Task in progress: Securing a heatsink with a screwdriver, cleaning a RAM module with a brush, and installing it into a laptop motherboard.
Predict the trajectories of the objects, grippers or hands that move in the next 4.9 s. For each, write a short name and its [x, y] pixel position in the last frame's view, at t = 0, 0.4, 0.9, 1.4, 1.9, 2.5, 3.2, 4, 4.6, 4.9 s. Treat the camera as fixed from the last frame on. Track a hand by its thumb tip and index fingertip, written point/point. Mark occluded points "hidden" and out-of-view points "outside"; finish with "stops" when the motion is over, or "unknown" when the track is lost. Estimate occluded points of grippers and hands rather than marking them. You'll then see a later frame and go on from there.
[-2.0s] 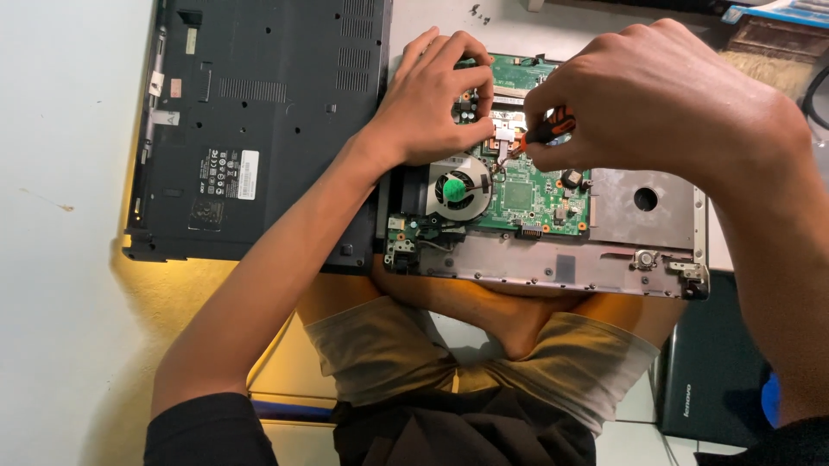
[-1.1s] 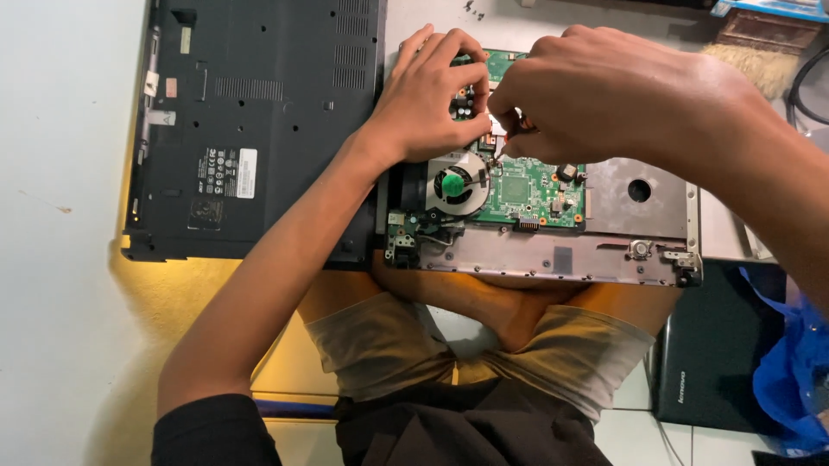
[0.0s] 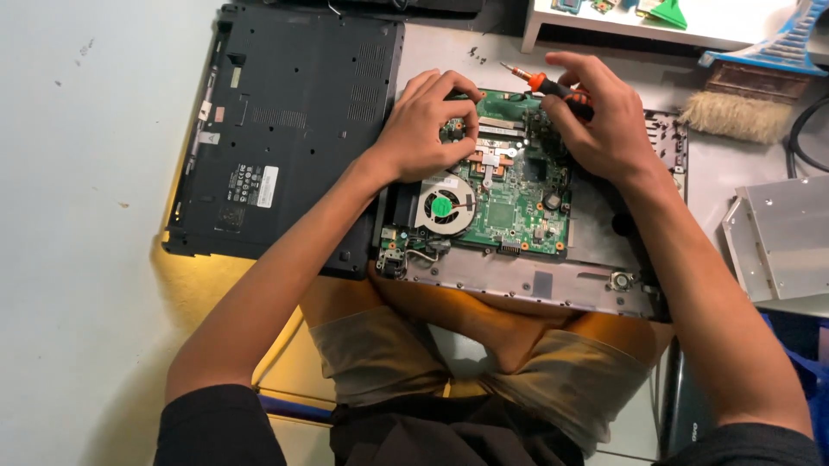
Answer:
left hand: [475, 137]/[471, 139] [477, 139]/[465, 137] [465, 241]/[459, 175] [482, 235]/[483, 180] [475, 220]/[476, 182] [474, 219]/[480, 187] [474, 218]/[476, 188] [474, 218]/[476, 189] [478, 217]/[480, 188] [485, 233]/[481, 188]
right hand: [550, 99]/[551, 61] [550, 96]/[543, 72] [550, 98]/[542, 75] [547, 102]/[540, 80] [545, 103]/[538, 82] stops

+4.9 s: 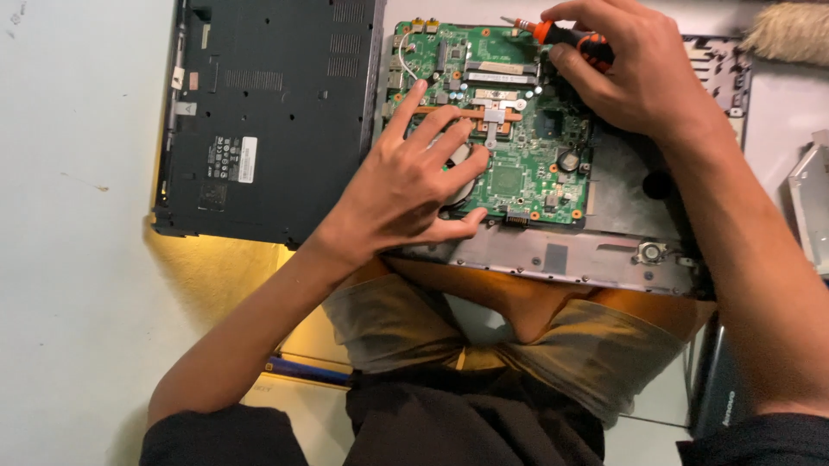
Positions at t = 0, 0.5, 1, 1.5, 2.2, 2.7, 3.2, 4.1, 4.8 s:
orange and black screwdriver: [561, 36] [563, 42] [565, 45] [549, 47] [548, 43] [579, 22] [558, 21] [571, 14] [692, 69]
left hand: [487, 204]/[480, 152] [480, 200]/[487, 147] [423, 192]/[422, 117] [433, 213]/[430, 135] [430, 210]/[422, 106] [432, 44]/[439, 15] [404, 21]/[405, 36] [411, 42]/[389, 56] [404, 36]/[396, 45]
right hand: [557, 49]/[548, 16] [559, 47]/[551, 15] [558, 53]/[550, 15] [558, 55]/[549, 21] [559, 57]/[549, 20] [581, 37]/[575, 1] [574, 46]/[573, 9] [584, 38]/outside [697, 72]/[711, 7]

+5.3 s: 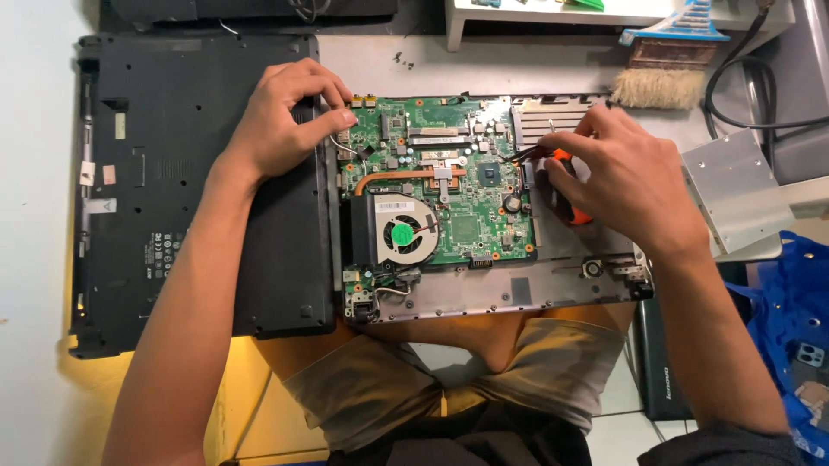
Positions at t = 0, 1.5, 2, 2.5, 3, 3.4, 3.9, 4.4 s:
orange and black screwdriver: [565, 185] hidden hidden [615, 171] stops
metal tweezers: [528, 153] [515, 73] [513, 78] [527, 54] [518, 74] [526, 69] [520, 81] [521, 80]
left hand: [351, 115]/[340, 125] [449, 120]/[435, 110] [409, 111]/[401, 109] [449, 120]/[431, 98] [435, 109]/[434, 97] [409, 96]/[424, 75] [415, 104]/[422, 104] [436, 173]/[435, 119]
right hand: [543, 171]/[544, 143] [507, 82]/[514, 76] [512, 86]/[517, 82] [527, 71]/[520, 65] [522, 80]/[516, 76] [514, 81]/[518, 80] [518, 102]/[507, 83] [543, 74]/[513, 83]

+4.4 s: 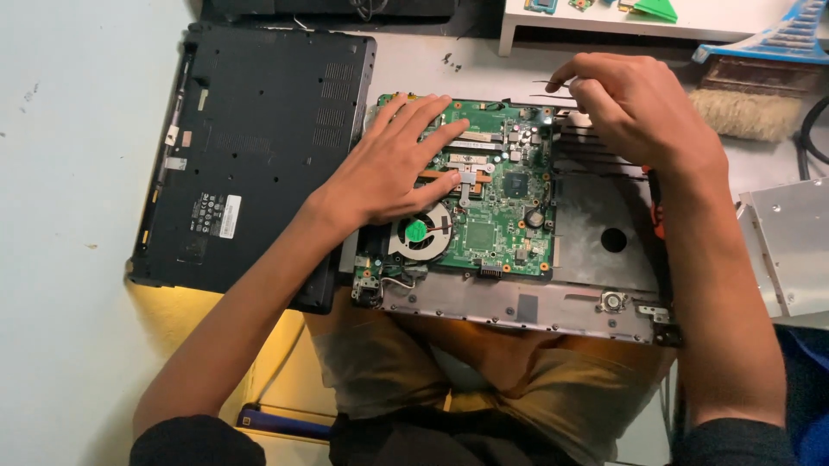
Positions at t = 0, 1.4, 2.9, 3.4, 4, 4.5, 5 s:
metal tweezers: [565, 92] [577, 99] [554, 122] [607, 91] [583, 62] [585, 104] [584, 104]
left hand: [459, 176]/[468, 123] [458, 117]/[447, 133] [464, 115]/[446, 130] [462, 113]/[457, 133] [459, 110]/[450, 128] [458, 107]/[444, 123] [437, 51]/[453, 86]
right hand: [585, 88]/[556, 94] [562, 115]/[560, 99] [539, 204]/[525, 126] [558, 106]/[568, 92] [596, 64]/[572, 69] [559, 112]/[572, 103] [552, 108]/[571, 107]

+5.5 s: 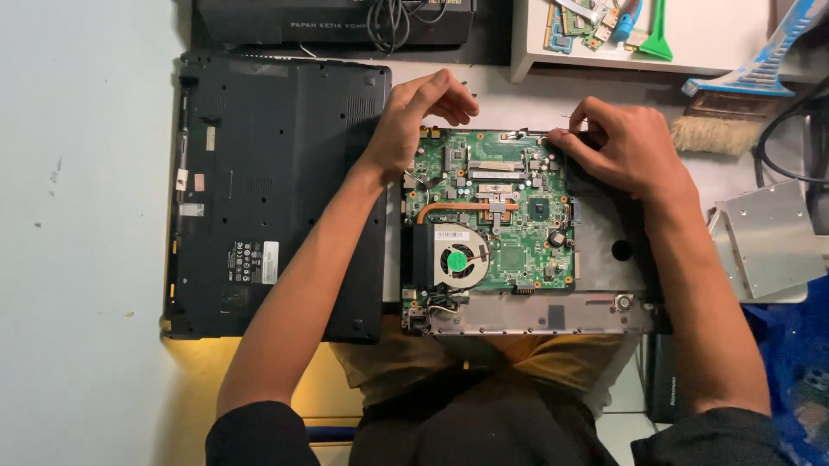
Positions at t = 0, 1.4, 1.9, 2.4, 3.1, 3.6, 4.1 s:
metal tweezers: [583, 133] [531, 136] [538, 132] [564, 108] [563, 125] stops
blue-handled paintbrush: [738, 89] [738, 89] [738, 89] [738, 89] [738, 89] [735, 84] [739, 107]
left hand: [444, 73]/[475, 109] [429, 61]/[471, 99] [445, 68]/[472, 102] [451, 70]/[474, 100] [459, 79]/[472, 106] [471, 94]/[479, 114] [470, 95]/[478, 113]
right hand: [553, 135]/[579, 134] [511, 144]/[509, 124] [521, 141]/[514, 123] [565, 117]/[552, 104] [599, 87]/[596, 88] [686, 91]/[796, 47] [697, 110]/[727, 81]

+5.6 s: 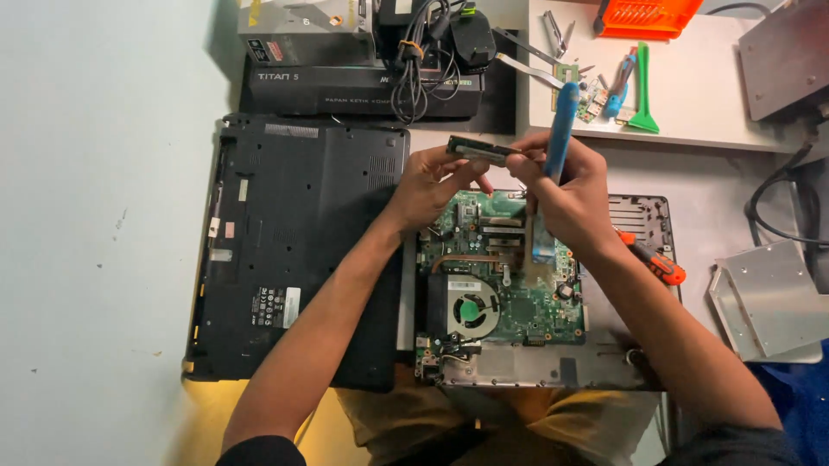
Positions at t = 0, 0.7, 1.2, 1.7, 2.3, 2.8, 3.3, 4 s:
blue-handled paintbrush: [549, 181] [570, 174] [580, 165] [579, 163] hidden hidden [777, 402] [573, 168]
blue-green RAM module: [479, 151] [468, 151] [482, 165] [486, 166] [479, 163] [476, 161] [487, 159] [464, 139]
left hand: [486, 166]/[494, 147] [477, 164]/[487, 159] [486, 172]/[485, 176] [490, 177]/[476, 187] [482, 168]/[473, 184] [484, 172]/[474, 179] [489, 174]/[488, 174] [474, 162]/[464, 167]
right hand: [511, 162]/[514, 146] [539, 174]/[536, 124] [546, 166]/[554, 112] [546, 167]/[557, 111] unknown

